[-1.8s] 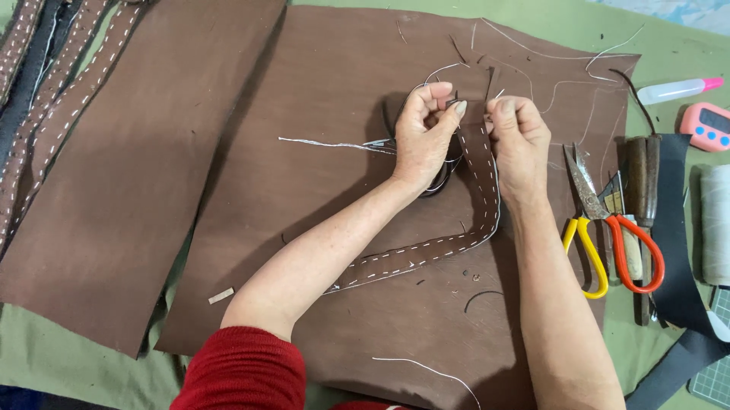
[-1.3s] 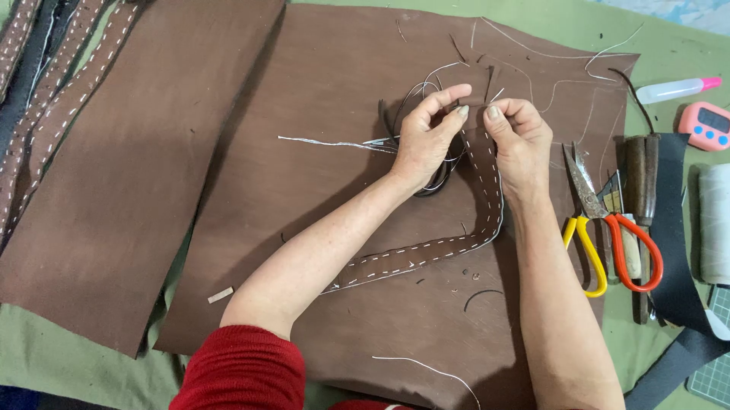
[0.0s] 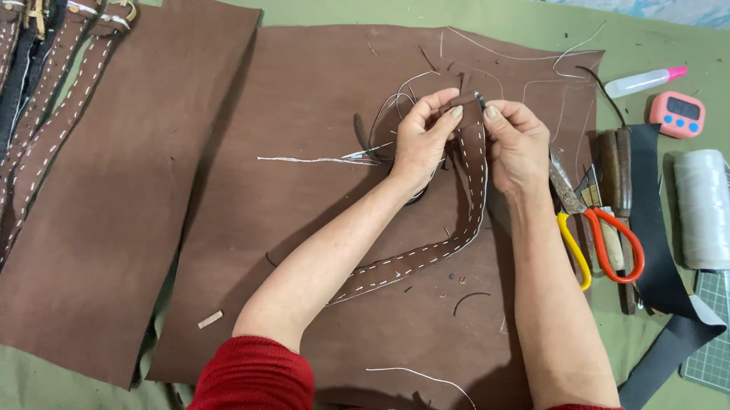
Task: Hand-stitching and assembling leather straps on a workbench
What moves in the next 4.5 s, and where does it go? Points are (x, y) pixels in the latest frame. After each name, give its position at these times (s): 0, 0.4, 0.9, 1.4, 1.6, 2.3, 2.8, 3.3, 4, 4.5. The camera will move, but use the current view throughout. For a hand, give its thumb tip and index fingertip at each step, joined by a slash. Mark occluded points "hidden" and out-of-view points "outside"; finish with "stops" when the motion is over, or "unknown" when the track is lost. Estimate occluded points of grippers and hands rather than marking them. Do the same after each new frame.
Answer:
small brown leather piece with dark backing: (463, 104) (464, 105) (463, 104) (463, 106) (464, 108) (463, 112) (466, 117) (424, 89) (444, 99) (442, 94)
left hand: (461, 109)/(454, 89) (460, 110)/(455, 88) (457, 108)/(451, 89) (459, 110)/(455, 91) (460, 111)/(457, 91) (457, 112)/(456, 89) (457, 112)/(458, 89) (412, 87)/(414, 73) (434, 97)/(434, 85) (435, 90)/(437, 80)
right hand: (481, 105)/(484, 100) (477, 107)/(478, 98) (494, 104)/(492, 101) (500, 104)/(477, 103) (482, 109)/(478, 104) (472, 121)/(474, 110) (475, 121)/(475, 115) (470, 120)/(473, 116) (467, 135)/(471, 127) (496, 120)/(499, 109)

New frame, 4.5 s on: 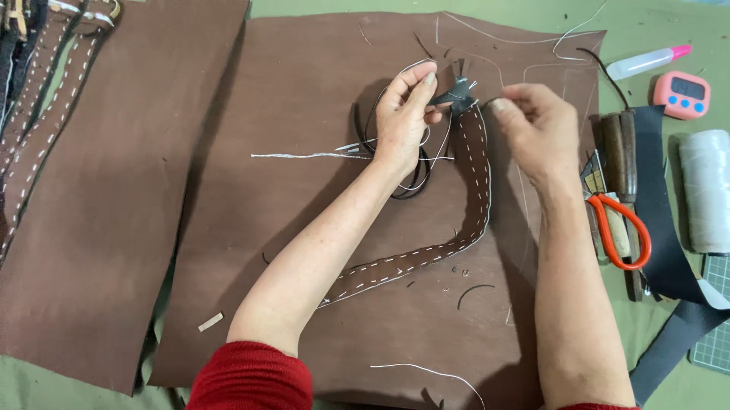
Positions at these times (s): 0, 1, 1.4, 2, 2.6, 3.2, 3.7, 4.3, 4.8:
brown leather strap with white stitching: (472, 232) (472, 232) (472, 232) (472, 232) (470, 224) (487, 221) stops
small brown leather piece with dark backing: (439, 82) (519, 99) (506, 90) (499, 106) (518, 106) (567, 74) (543, 117) (548, 106) (543, 108)
left hand: (432, 78)/(434, 67) (509, 91)/(516, 68) (501, 86)/(497, 48) (471, 95)/(474, 78) (492, 106)/(492, 94) (516, 142)/(514, 95) (518, 152)/(525, 73) (516, 142)/(530, 95) (511, 137)/(519, 82)
right hand: (497, 107)/(499, 95) (551, 87)/(545, 82) (538, 92)/(542, 90) (489, 120)/(487, 123) (528, 116)/(531, 117) (594, 114)/(592, 121) (572, 141)/(578, 151) (588, 113)/(586, 116) (575, 118)/(570, 106)

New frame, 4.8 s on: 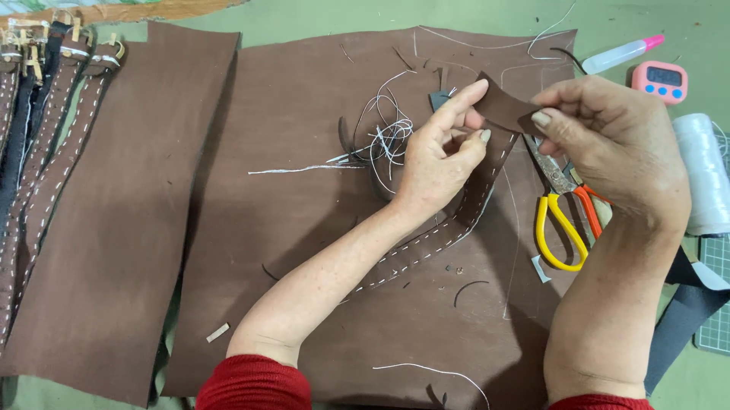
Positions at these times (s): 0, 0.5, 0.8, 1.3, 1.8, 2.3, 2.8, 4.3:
small brown leather piece with dark backing: (509, 109) (503, 111) (497, 108) (496, 112) (498, 114) (493, 120) (493, 117) (506, 121)
left hand: (483, 139)/(483, 87) (491, 125)/(484, 96) (485, 123)/(476, 96) (488, 131)/(480, 102) (493, 136)/(483, 108) (492, 135)/(483, 120) (490, 135)/(478, 115) (500, 139)/(500, 123)
right hand: (538, 116)/(533, 106) (529, 109)/(535, 88) (519, 100)/(532, 101) (513, 123)/(513, 110) (518, 122)/(512, 118) (515, 123)/(509, 118) (513, 123)/(508, 111) (525, 126)/(522, 121)

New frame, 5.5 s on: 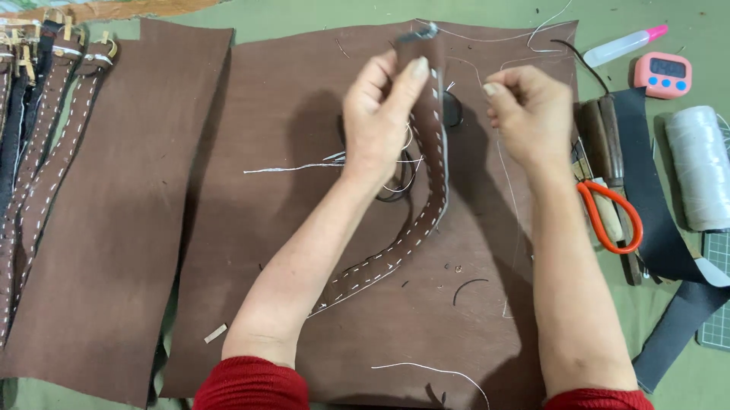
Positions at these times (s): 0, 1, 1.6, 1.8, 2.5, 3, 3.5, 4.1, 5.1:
brown leather strap with white stitching: (427, 219) (446, 218) (460, 217) stops
small brown leather piece with dark backing: (419, 55) (451, 80) (490, 118) (492, 126) (474, 101) (486, 110) (489, 114) (491, 118) (480, 114)
small brown leather piece with dark backing: (452, 108) hidden hidden hidden hidden (616, 30) (543, 62) (501, 79) (485, 101)
left hand: (420, 66)/(420, 60) (450, 90)/(451, 79) (480, 125)/(481, 106) (484, 133)/(485, 109) (466, 111)/(465, 95) (474, 118)/(476, 92) (478, 121)/(480, 96) (481, 127)/(485, 102) (478, 124)/(482, 101)
right hand: (489, 87)/(487, 84) (467, 97)/(464, 120) (465, 116)/(471, 108) (470, 118)/(474, 109) (496, 89)/(493, 77) (615, 36)/(634, 23) (554, 56)/(558, 49) (510, 80)/(513, 67) (497, 119)/(488, 94)

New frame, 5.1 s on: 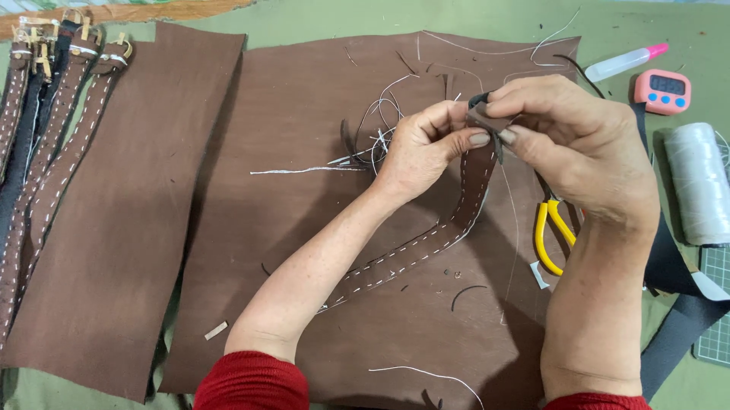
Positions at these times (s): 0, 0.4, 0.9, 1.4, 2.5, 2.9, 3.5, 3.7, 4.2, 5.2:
small brown leather piece with dark backing: (486, 128) (486, 130) (490, 134) (491, 130) (474, 118) (467, 110) (464, 102) (461, 100) (461, 102) (400, 65)
small brown leather piece with dark backing: (493, 116) (512, 128) (515, 125) (524, 122) (512, 118) (495, 116) (496, 104) (488, 101) (491, 101) (492, 94)
left hand: (484, 136)/(489, 115) (480, 138)/(489, 121) (475, 137)/(473, 128) (470, 133)/(473, 129) (459, 117)/(460, 124) (465, 115)/(456, 125) (455, 107)/(455, 114) (457, 108)/(460, 108) (456, 108)/(463, 104) (410, 79)/(390, 90)
right hand: (502, 132)/(495, 109) (534, 129)/(517, 120) (520, 130)/(518, 114) (523, 123)/(527, 111) (542, 115)/(512, 109) (526, 107)/(492, 108) (489, 122)/(488, 94) (486, 111)/(475, 90) (475, 121)/(484, 82) (482, 107)/(493, 77)

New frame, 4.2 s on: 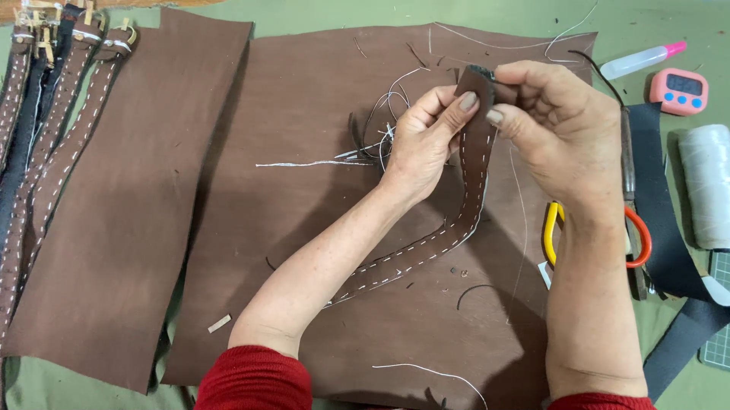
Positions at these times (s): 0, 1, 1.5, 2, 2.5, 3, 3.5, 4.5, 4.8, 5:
small brown leather piece with dark backing: (474, 93) (413, 54) (469, 84) (466, 91) (447, 108) (444, 110) (449, 115) (446, 115) (441, 113) (437, 110)
small brown leather piece with dark backing: (506, 93) (507, 86) (515, 81) (511, 86) (511, 81) (504, 92) (506, 97) (499, 101) (492, 96) (491, 92)
left hand: (469, 100)/(476, 96) (422, 69)/(402, 79) (472, 91)/(478, 86) (472, 97)/(480, 85) (479, 104)/(485, 83) (487, 108)/(481, 100) (491, 114)/(488, 100) (486, 111)/(486, 105) (481, 106)/(480, 99) (477, 100)/(476, 94)
right hand: (489, 114)/(500, 73) (497, 99)/(510, 68) (503, 95)/(516, 62) (502, 99)/(506, 70) (502, 88)/(515, 61) (526, 78)/(507, 69) (520, 81)/(515, 73) (513, 83)/(499, 84) (510, 84)/(492, 84) (482, 124)/(484, 77)

